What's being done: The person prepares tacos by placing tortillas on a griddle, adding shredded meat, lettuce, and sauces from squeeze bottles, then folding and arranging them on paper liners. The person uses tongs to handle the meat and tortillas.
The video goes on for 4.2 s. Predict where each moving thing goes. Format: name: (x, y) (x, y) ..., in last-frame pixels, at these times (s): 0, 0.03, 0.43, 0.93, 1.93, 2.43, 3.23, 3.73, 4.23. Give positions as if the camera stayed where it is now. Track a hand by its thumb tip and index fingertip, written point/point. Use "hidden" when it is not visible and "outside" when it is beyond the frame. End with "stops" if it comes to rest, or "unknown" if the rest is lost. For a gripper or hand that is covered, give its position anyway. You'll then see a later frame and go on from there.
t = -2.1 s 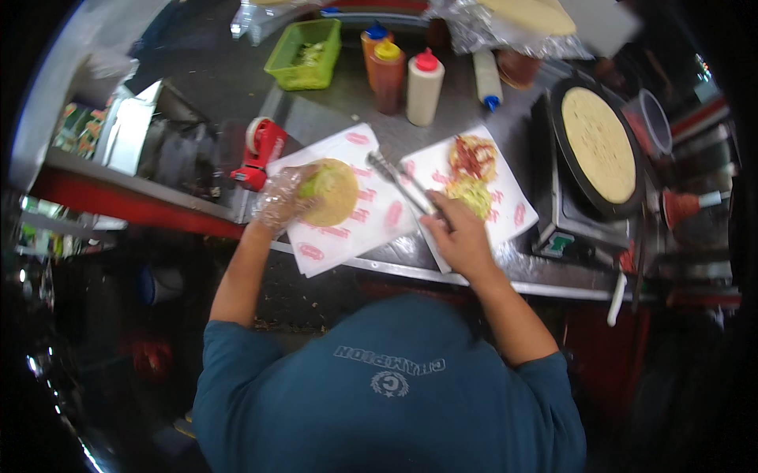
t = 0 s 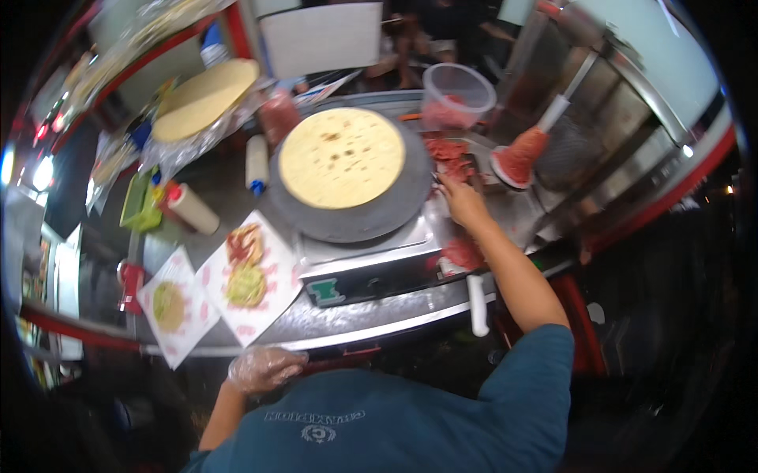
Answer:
metal tongs: (442, 177) (439, 178) (468, 165) (443, 136) (287, 255) (449, 159) (458, 121) (189, 300) (193, 306)
portion of shredded red meat: hidden hidden hidden (415, 140) (251, 279) (248, 273) stops
portion of shredded red meat: hidden hidden hidden hidden hidden hidden (408, 120) (170, 308) (170, 309)
left hand: (299, 371)/(302, 359) (297, 371)/(300, 360) (272, 361)/(274, 353) (235, 305)/(210, 277) (256, 283)/(251, 270) (247, 277)/(244, 260) (159, 325)/(144, 317) (191, 325)/(167, 286) (183, 324)/(168, 289)
right hand: (454, 185)/(452, 172) (451, 189)/(447, 177) (464, 172)/(464, 161) (458, 164)/(457, 147) (319, 287)/(318, 260) (453, 177)/(454, 167) (466, 142)/(462, 128) (209, 308)/(198, 296) (212, 320)/(205, 297)

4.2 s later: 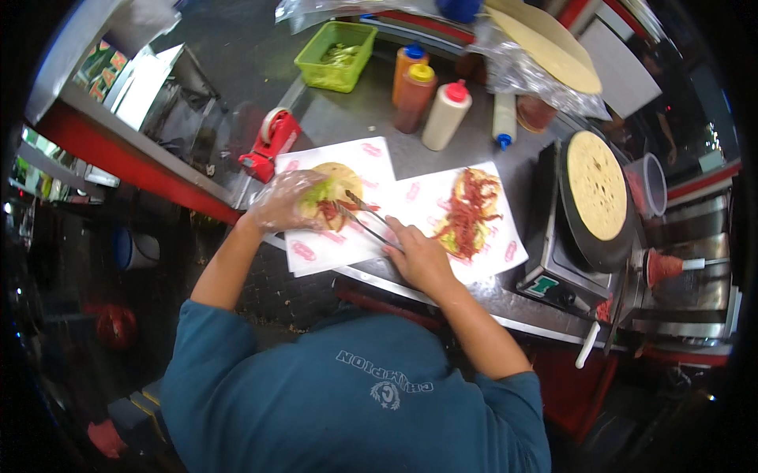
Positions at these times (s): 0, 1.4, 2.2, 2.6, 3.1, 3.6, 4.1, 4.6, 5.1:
metal tongs: (367, 220) (629, 260) (640, 256) (422, 184) (371, 215) (372, 224) (377, 222) (395, 224) (495, 268)
left hand: (320, 227)/(324, 177) (321, 207)/(310, 197) (298, 214)/(290, 210) (310, 213)/(307, 197) (330, 207)/(333, 193) (325, 199)/(327, 190) (307, 202)/(311, 189) (338, 198)/(339, 189) (447, 211)/(450, 202)
right hand: (389, 249)/(394, 219) (620, 274)/(622, 276) (641, 274)/(646, 268) (462, 231)/(459, 207) (402, 237)/(396, 215) (395, 255)/(395, 234) (396, 253)/(400, 230) (409, 259)/(416, 238) (495, 297)/(511, 275)

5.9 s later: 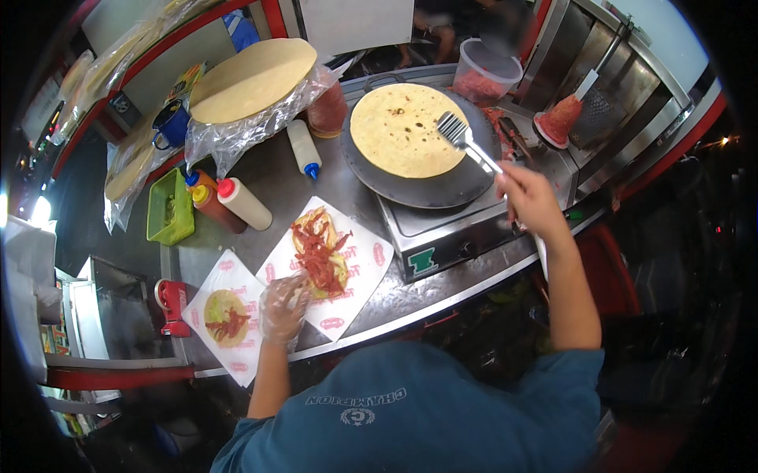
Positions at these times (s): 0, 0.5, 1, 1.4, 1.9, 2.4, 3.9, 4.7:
metal tongs: (471, 144) (447, 124) (421, 105) (461, 103) (420, 85) (455, 96) (444, 69) (448, 108)
left hand: (310, 290)/(307, 278) (364, 339)/(361, 330) (392, 341)/(394, 330) (389, 345)/(391, 335) (369, 298)/(372, 291) (348, 326)/(347, 320) (378, 342)/(375, 332) (379, 344)/(378, 335)
right hand: (490, 182)/(487, 165) (468, 138)/(466, 122) (441, 121)/(439, 110) (478, 123)/(475, 110) (434, 91)/(437, 94) (464, 91)/(475, 103) (457, 85)/(458, 76) (471, 114)/(479, 127)

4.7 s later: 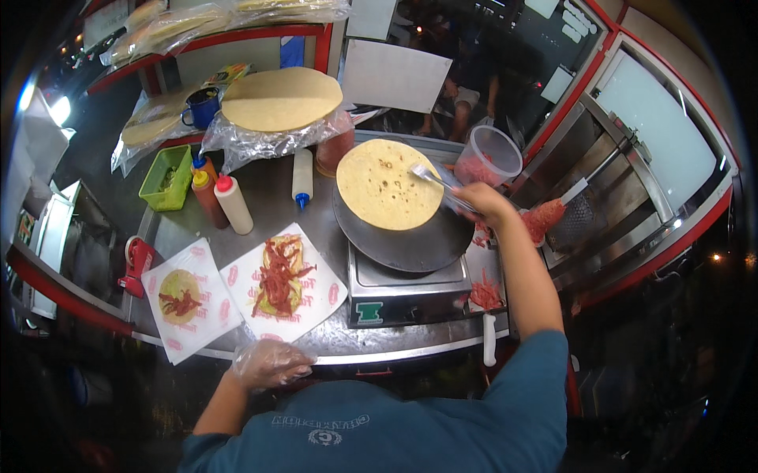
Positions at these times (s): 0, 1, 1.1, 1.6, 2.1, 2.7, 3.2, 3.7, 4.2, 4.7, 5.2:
metal tongs: (438, 183) (479, 187) (473, 201) (436, 184) (484, 271) hidden hidden hidden hidden hidden hidden
large toasted tortilla: (388, 184) (401, 165) (405, 166) (401, 160) stops
white sauce bottle with red cap: (233, 205) (233, 205) (233, 205) (233, 205) (233, 205) (248, 246) (246, 238) (217, 246) (186, 254) (192, 263) (201, 290)
white paper liner with pink print: (189, 300) (189, 300) (189, 300) (189, 300) (189, 300) (189, 300) (197, 303) (205, 304) (189, 300) stops
left hand: (308, 371)/(310, 363) (319, 377)/(319, 368) (314, 378)/(313, 370) (366, 379)/(372, 365) (258, 322)/(257, 313) (268, 259)/(265, 231) (177, 346)/(178, 356) (196, 365)/(205, 376) (184, 358)/(197, 363) (189, 351)/(206, 356) (182, 280)/(208, 286)
right hand: (456, 194)/(460, 207) (489, 183)/(492, 198) (484, 197)/(487, 212) (456, 196)/(461, 181) (492, 279)/(503, 265) (301, 297)/(285, 287) (238, 239)/(250, 223) (205, 248)/(221, 231) (174, 259)/(185, 248) (178, 271)/(186, 259) (189, 303)/(189, 276)

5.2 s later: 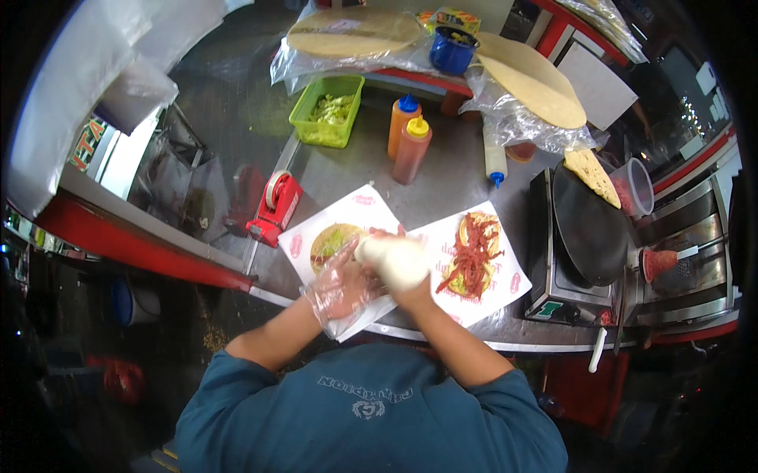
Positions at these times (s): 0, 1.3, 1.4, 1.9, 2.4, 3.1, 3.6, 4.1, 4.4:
white sauce bottle with red cap: (391, 259) (348, 150) (348, 150) (348, 150) (345, 146) (516, 271) (516, 259) (523, 271) (432, 263)
red sauce bottle with yellow cap: (411, 150) (417, 230) (398, 242) (405, 272) (437, 163) stops
left hand: (349, 239)/(380, 249) (348, 360)/(357, 344) (347, 352)/(355, 339) (415, 248)/(417, 230) (398, 147)/(348, 132) (407, 313)/(417, 273) (415, 347)/(424, 322) (458, 298)/(478, 314) (440, 242)/(438, 217)
right hand: (368, 271)/(374, 239) (379, 234)/(391, 219) (368, 246)/(381, 226) (434, 309)/(426, 285) (473, 331)/(466, 327) (521, 265)/(526, 250) (501, 258)/(516, 244) (500, 278)/(515, 258) (575, 287)/(578, 274)

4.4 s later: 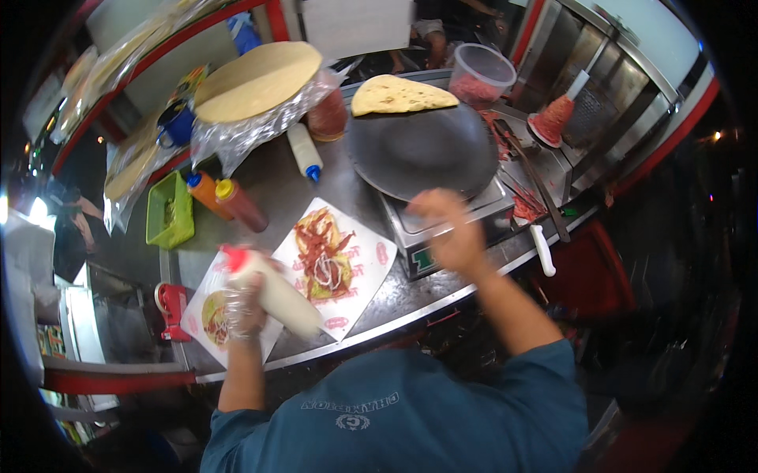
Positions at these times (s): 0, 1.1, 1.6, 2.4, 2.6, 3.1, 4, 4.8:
metal tongs: hidden (456, 106) (464, 119) (453, 85) (448, 110) (518, 181) (524, 197) (524, 197)
large toasted tortilla: (402, 96) (409, 116) (416, 109) (392, 103) stops
white sauce bottle with red cap: (272, 291) (221, 231) stops
white paper liner with pink print: (330, 267) (330, 267) (330, 267) (330, 267) (330, 267) (330, 267) (330, 267) (336, 284)
top bun half with sauce: (317, 232) (317, 232) (317, 232) (317, 232) (317, 232) (317, 232) (327, 273) (324, 245)
bottom bun half with lettuce: (327, 277) (327, 277) (327, 277) (327, 277) (327, 277) (327, 277) (333, 289) (332, 256)
portion of shredded red meat: (324, 271) (324, 271) (324, 271) (324, 271) (324, 271) (324, 271) (332, 279) (328, 248)
left hand: (254, 274)/(255, 251) (299, 311)/(258, 296) (321, 338)/(297, 326) (375, 317)/(366, 305) (369, 320)/(357, 312) (288, 218)/(285, 216) (335, 304)/(336, 280) (340, 270)/(343, 238)
right hand: (430, 224)/(422, 209) (466, 107)/(472, 118) (486, 125)/(476, 104) (466, 92)/(472, 99) (465, 117)/(467, 108) (535, 195)/(536, 181) (355, 322)/(351, 310) (351, 336)/(348, 332)

